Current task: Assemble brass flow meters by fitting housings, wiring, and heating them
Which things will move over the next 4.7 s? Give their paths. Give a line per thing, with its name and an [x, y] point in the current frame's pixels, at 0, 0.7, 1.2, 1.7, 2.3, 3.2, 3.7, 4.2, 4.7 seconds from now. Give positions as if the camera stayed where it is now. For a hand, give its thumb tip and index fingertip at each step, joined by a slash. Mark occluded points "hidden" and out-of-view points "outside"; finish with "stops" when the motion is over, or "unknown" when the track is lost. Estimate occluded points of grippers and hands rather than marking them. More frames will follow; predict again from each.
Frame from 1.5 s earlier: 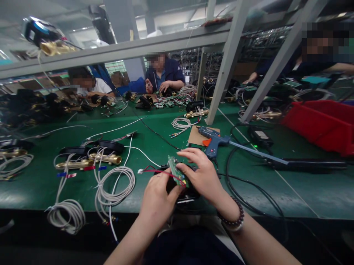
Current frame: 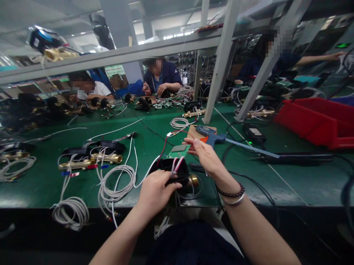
brass flow meter with black housing and grey cables: [174, 175] [174, 181] [213, 192] [220, 176] [166, 193] [174, 184] stops
small green circuit board: [178, 151] [133, 177] [159, 198] [150, 178] [166, 159] stops
left hand: [176, 183]/[175, 179] [157, 180]/[161, 176] [166, 208]/[170, 196] [152, 178]/[154, 179] [162, 159]/[169, 159] [171, 205]/[164, 181] [173, 206]/[164, 183] [171, 207]/[162, 179] [173, 205]/[160, 178]
right hand: [191, 140]/[182, 142] [177, 180]/[176, 182] [214, 189]/[203, 177] [213, 193]/[207, 172] [180, 196]/[168, 195] [173, 200]/[172, 204] [173, 203]/[172, 208] [176, 210]/[176, 218] [174, 203]/[170, 205]

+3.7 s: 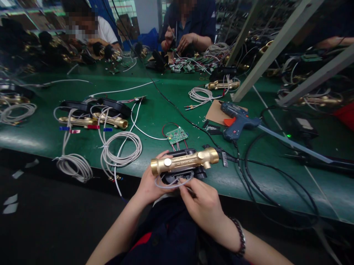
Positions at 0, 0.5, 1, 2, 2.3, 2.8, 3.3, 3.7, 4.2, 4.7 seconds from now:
brass flow meter with black housing and grey cables: [184, 163] [184, 163] [183, 163] [184, 164] [178, 166] [176, 165] [181, 163] [183, 163] [181, 164] [180, 165]
small black plastic cable cover: hidden hidden hidden hidden [227, 153] [228, 153] [181, 177] [180, 178] [183, 173] [184, 173]
left hand: [179, 185]/[173, 160] [178, 186]/[171, 155] [178, 183]/[168, 154] [180, 182]/[169, 158] [178, 178]/[165, 155] [176, 177]/[163, 155] [179, 179]/[164, 160] [177, 181]/[170, 180] [176, 181]/[180, 179] [175, 176]/[179, 177]
right hand: [182, 185]/[180, 189] [183, 190]/[181, 197] [185, 187]/[179, 186] [192, 193]/[181, 191] [213, 186]/[204, 188] [232, 161]/[228, 155] [189, 181]/[185, 180] [194, 181]/[184, 174] [195, 183]/[188, 182] [208, 127]/[206, 128]

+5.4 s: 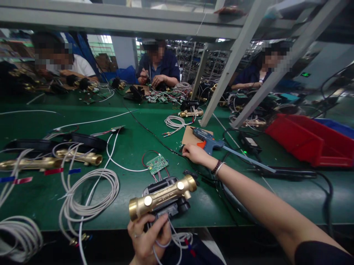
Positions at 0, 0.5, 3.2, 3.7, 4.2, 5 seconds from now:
black electric screwdriver: [289, 174] [289, 174] hidden [219, 209] [194, 201] hidden
right hand: [182, 155]/[184, 155] [198, 148]/[192, 147] unknown

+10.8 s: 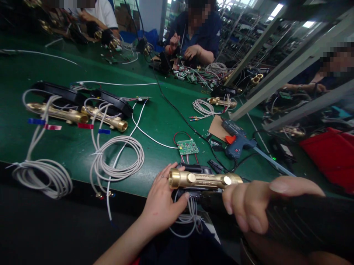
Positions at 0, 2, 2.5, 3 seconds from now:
black electric screwdriver: [293, 219] hidden hidden [323, 227]
left hand: [183, 193]/[184, 169] [206, 221]/[208, 201] [199, 221]/[206, 206] [206, 214]/[206, 196]

